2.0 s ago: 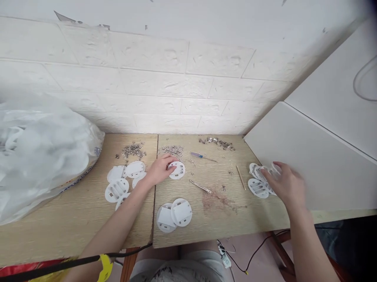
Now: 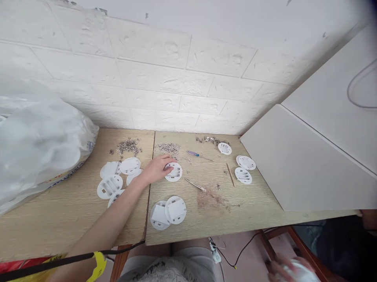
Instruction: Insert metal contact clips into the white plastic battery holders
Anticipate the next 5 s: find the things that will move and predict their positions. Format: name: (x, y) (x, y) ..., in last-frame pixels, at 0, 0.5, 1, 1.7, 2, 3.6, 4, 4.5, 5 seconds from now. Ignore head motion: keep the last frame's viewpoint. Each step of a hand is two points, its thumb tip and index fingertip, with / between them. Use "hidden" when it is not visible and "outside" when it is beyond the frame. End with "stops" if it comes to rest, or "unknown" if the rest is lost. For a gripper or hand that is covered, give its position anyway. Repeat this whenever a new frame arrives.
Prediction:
round white plastic battery holder: (224, 148) (224, 148) (224, 148) (223, 147) (247, 150) hidden hidden hidden hidden

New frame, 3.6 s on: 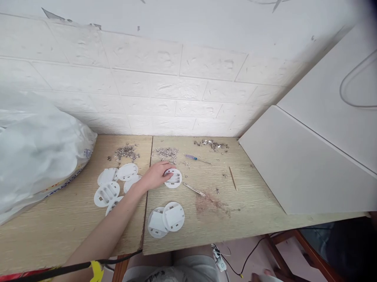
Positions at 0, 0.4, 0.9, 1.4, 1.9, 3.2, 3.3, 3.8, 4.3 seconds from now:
round white plastic battery holder: (173, 178) (172, 178) (173, 178) (172, 177) (171, 172) (162, 160) (158, 160) (159, 164) (161, 164)
small blue-handled screwdriver: (196, 159) (196, 159) (196, 159) (195, 157) (189, 159) (191, 155) (193, 156) (190, 163) (193, 161)
left hand: (172, 173)/(176, 170) (172, 173)/(176, 170) (172, 174)/(177, 171) (171, 171)/(175, 169) (169, 168)/(172, 160) (164, 157)/(165, 149) (161, 156)/(160, 150) (164, 158)/(161, 155) (164, 158)/(163, 155)

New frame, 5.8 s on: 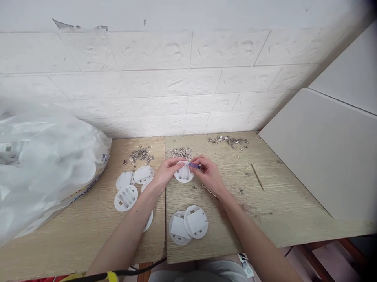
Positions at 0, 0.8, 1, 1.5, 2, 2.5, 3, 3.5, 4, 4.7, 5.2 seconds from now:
round white plastic battery holder: (184, 172) (184, 163) (183, 165) (183, 166) (182, 167) (181, 168) (180, 167) (182, 166) (179, 164) (181, 166) (182, 164)
left hand: (186, 162)/(188, 161) (187, 164)/(190, 161) (182, 163)/(189, 161) (182, 163)/(191, 163) (183, 163)/(191, 164) (185, 163)/(191, 164) (184, 162)/(189, 164) (183, 164)/(189, 163) (179, 164)/(185, 161) (180, 166)/(186, 164) (183, 164)/(185, 160)

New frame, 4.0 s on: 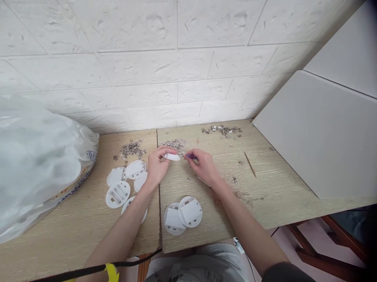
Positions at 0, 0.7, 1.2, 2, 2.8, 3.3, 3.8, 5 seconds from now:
round white plastic battery holder: (171, 157) (173, 158) (175, 156) (176, 158) (176, 158) (178, 161) (180, 164) (181, 165)
left hand: (171, 156)/(177, 154) (173, 158)/(179, 156) (176, 156)/(178, 152) (176, 156)/(177, 153) (176, 157)/(177, 153) (178, 160)/(179, 150) (180, 164)/(183, 153) (186, 159)/(189, 161)

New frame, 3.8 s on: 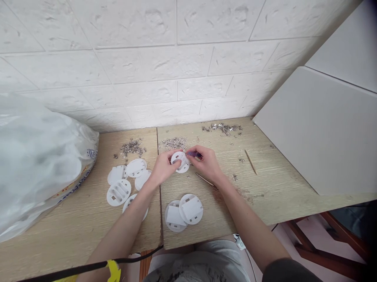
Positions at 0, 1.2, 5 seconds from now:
round white plastic battery holder: (180, 162) (182, 163) (222, 135)
small blue-handled screwdriver: (195, 154) (195, 154) (212, 160)
left hand: (181, 162)/(183, 151) (187, 157)/(190, 159) unknown
right hand: (188, 156)/(186, 154) (187, 155)/(186, 153) (219, 141)/(221, 143)

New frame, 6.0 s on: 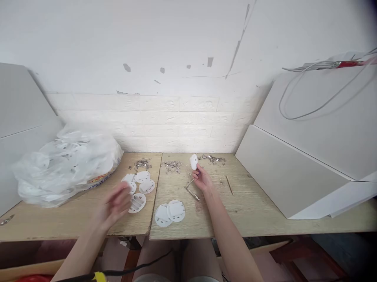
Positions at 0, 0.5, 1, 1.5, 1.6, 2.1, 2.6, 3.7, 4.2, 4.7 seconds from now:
round white plastic battery holder: (194, 162) (184, 169) (182, 172) (182, 173) (182, 173) (182, 173) (182, 174) (177, 169) stops
small blue-handled screwdriver: (193, 179) (189, 181) (193, 176) (192, 178) (192, 178) (190, 174) (192, 176) (195, 166) stops
left hand: (129, 186)/(135, 187) (187, 177)/(183, 162) (185, 180)/(181, 166) (185, 182)/(182, 167) (185, 182)/(183, 167) (185, 181)/(182, 166) (185, 182)/(184, 168) (180, 173)/(177, 163) (181, 173)/(178, 163) (179, 170)/(180, 166)
right hand: (196, 163)/(198, 165) (189, 166)/(189, 168) (187, 167)/(187, 170) (185, 170)/(186, 172) (186, 170)/(186, 172) (186, 170)/(188, 175) (186, 172)/(188, 176) (201, 160)/(196, 163) (189, 166)/(189, 165) (188, 167)/(188, 166)

